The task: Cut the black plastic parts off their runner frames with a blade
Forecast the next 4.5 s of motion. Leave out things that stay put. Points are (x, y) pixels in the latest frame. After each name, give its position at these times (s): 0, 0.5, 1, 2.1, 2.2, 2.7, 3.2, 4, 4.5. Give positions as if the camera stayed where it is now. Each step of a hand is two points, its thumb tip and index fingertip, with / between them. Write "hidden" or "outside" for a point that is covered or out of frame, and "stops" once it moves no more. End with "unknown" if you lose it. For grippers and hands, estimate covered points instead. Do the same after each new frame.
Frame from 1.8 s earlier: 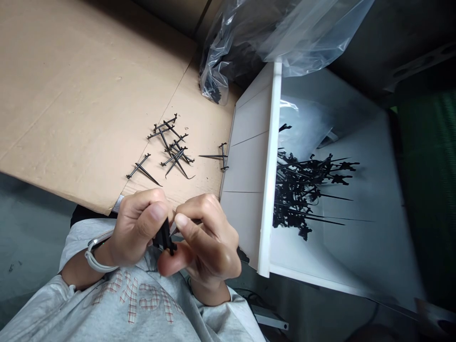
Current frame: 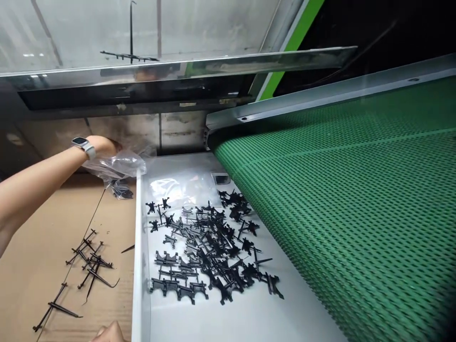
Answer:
metal craft knife: hidden hidden outside outside outside (2, 334) (2, 330) outside outside
black runner frame with four parts: (130, 54) (130, 54) hidden (66, 281) (63, 289) (52, 329) (55, 330) outside outside

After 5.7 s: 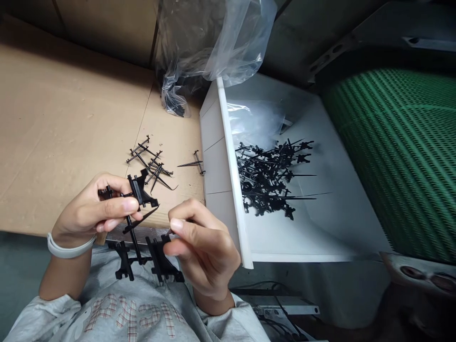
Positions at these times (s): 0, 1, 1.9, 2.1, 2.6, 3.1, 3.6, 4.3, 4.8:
metal craft knife: (171, 233) (179, 235) (178, 234) (177, 236) (180, 234) (180, 237) (178, 235) (192, 226) (189, 237)
black runner frame with four parts: (133, 228) (134, 229) (135, 230) (135, 229) (136, 229) (137, 229) (137, 229) (132, 214) (136, 211)
left hand: (139, 201)/(138, 218) (138, 204)/(137, 219) (140, 207)/(137, 220) (141, 206)/(138, 220) (144, 205)/(140, 219) (143, 208)/(140, 222) (148, 207)/(140, 223) (133, 188)/(128, 204) (140, 187)/(138, 201)
right hand: (162, 248)/(168, 226) (167, 252)/(174, 231) (167, 255)/(174, 230) (167, 255)/(171, 230) (169, 254)/(175, 230) (169, 252)/(175, 233) (166, 255)/(171, 231) (180, 256)/(189, 217) (179, 256)/(184, 227)

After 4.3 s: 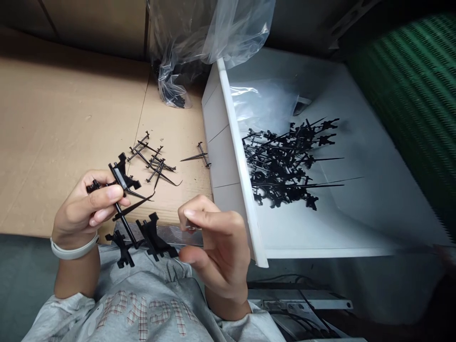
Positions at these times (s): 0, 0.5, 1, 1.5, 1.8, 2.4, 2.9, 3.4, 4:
metal craft knife: (190, 225) (184, 237) (185, 241) (195, 224) (197, 230) (222, 213) (214, 215) (193, 220) (190, 204)
black runner frame with four parts: (125, 215) (127, 212) (129, 211) (127, 208) (128, 208) (130, 200) (130, 199) (125, 204) (139, 229)
left hand: (124, 188)/(122, 204) (131, 186)/(132, 201) (130, 187)/(128, 203) (129, 183)/(127, 196) (130, 182)/(130, 194) (133, 177)/(123, 192) (132, 183)/(123, 194) (131, 183)/(123, 198) (142, 206)/(143, 223)
right hand: (178, 258)/(185, 215) (175, 259)/(177, 227) (170, 260)/(178, 230) (183, 257)/(191, 214) (177, 248)/(180, 220) (189, 210)/(185, 218) (173, 224)/(172, 212) (193, 237)/(182, 195) (189, 210)/(182, 189)

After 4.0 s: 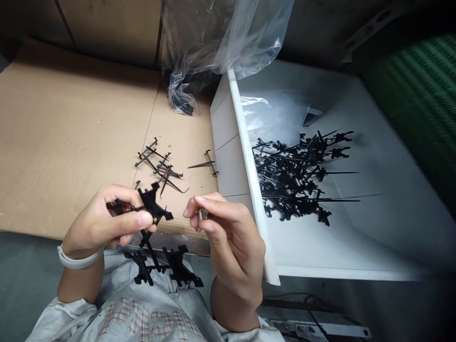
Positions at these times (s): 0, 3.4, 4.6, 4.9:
metal craft knife: (202, 216) (187, 241) (193, 232) (195, 229)
black runner frame with four parts: (147, 237) (142, 280) (140, 288) (148, 274)
left hand: (152, 214)/(151, 231) (158, 248)/(134, 275) (158, 261)/(132, 277) (168, 237)/(135, 261)
right hand: (199, 221)/(195, 200) (181, 242)/(162, 237) unknown

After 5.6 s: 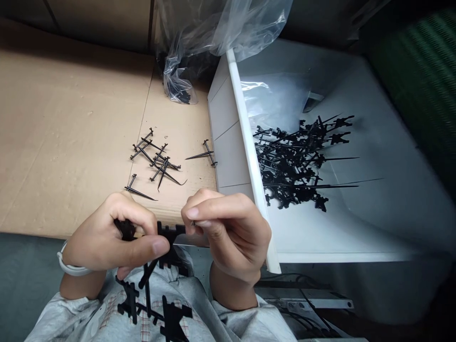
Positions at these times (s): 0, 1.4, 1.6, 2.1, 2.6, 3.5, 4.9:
metal craft knife: (199, 224) (184, 234) (182, 238) (185, 236) (183, 238) (183, 236) (204, 223)
black runner frame with four parts: (148, 274) (143, 275) (143, 274) (145, 274) (147, 257) (148, 253) (147, 226)
left hand: (170, 236)/(137, 267) (161, 242)/(131, 267) (162, 235)/(132, 261) (166, 239)/(135, 262) (167, 209)/(130, 238) (169, 211)/(144, 242) (145, 184)/(145, 209)
right hand: (196, 218)/(187, 217) (202, 228)/(182, 227) (197, 232)/(181, 236) (199, 225)/(183, 225) (177, 263)/(182, 235) (175, 242)/(193, 229) (171, 228)/(197, 212)

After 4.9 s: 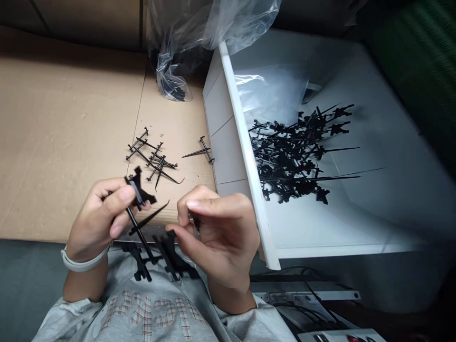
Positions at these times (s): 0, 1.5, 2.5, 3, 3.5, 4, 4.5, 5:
metal craft knife: (195, 222) (210, 201) (201, 190) (207, 185) (207, 186) (211, 187) (210, 188) (216, 190)
black runner frame with four parts: (139, 228) (166, 195) (154, 212) (157, 214) (159, 216) (161, 217) stops
left hand: (135, 185)/(138, 210) (159, 209)/(159, 209) (162, 216)/(151, 220) (169, 222)/(151, 227) (169, 224)/(150, 231) (170, 229)/(150, 233) stops
right hand: (164, 229)/(187, 211) (198, 208)/(222, 198) (194, 189)/(206, 167) (194, 193)/(211, 169) (189, 193)/(212, 169) (192, 194)/(213, 172) (194, 193)/(215, 176) (195, 196)/(224, 173)

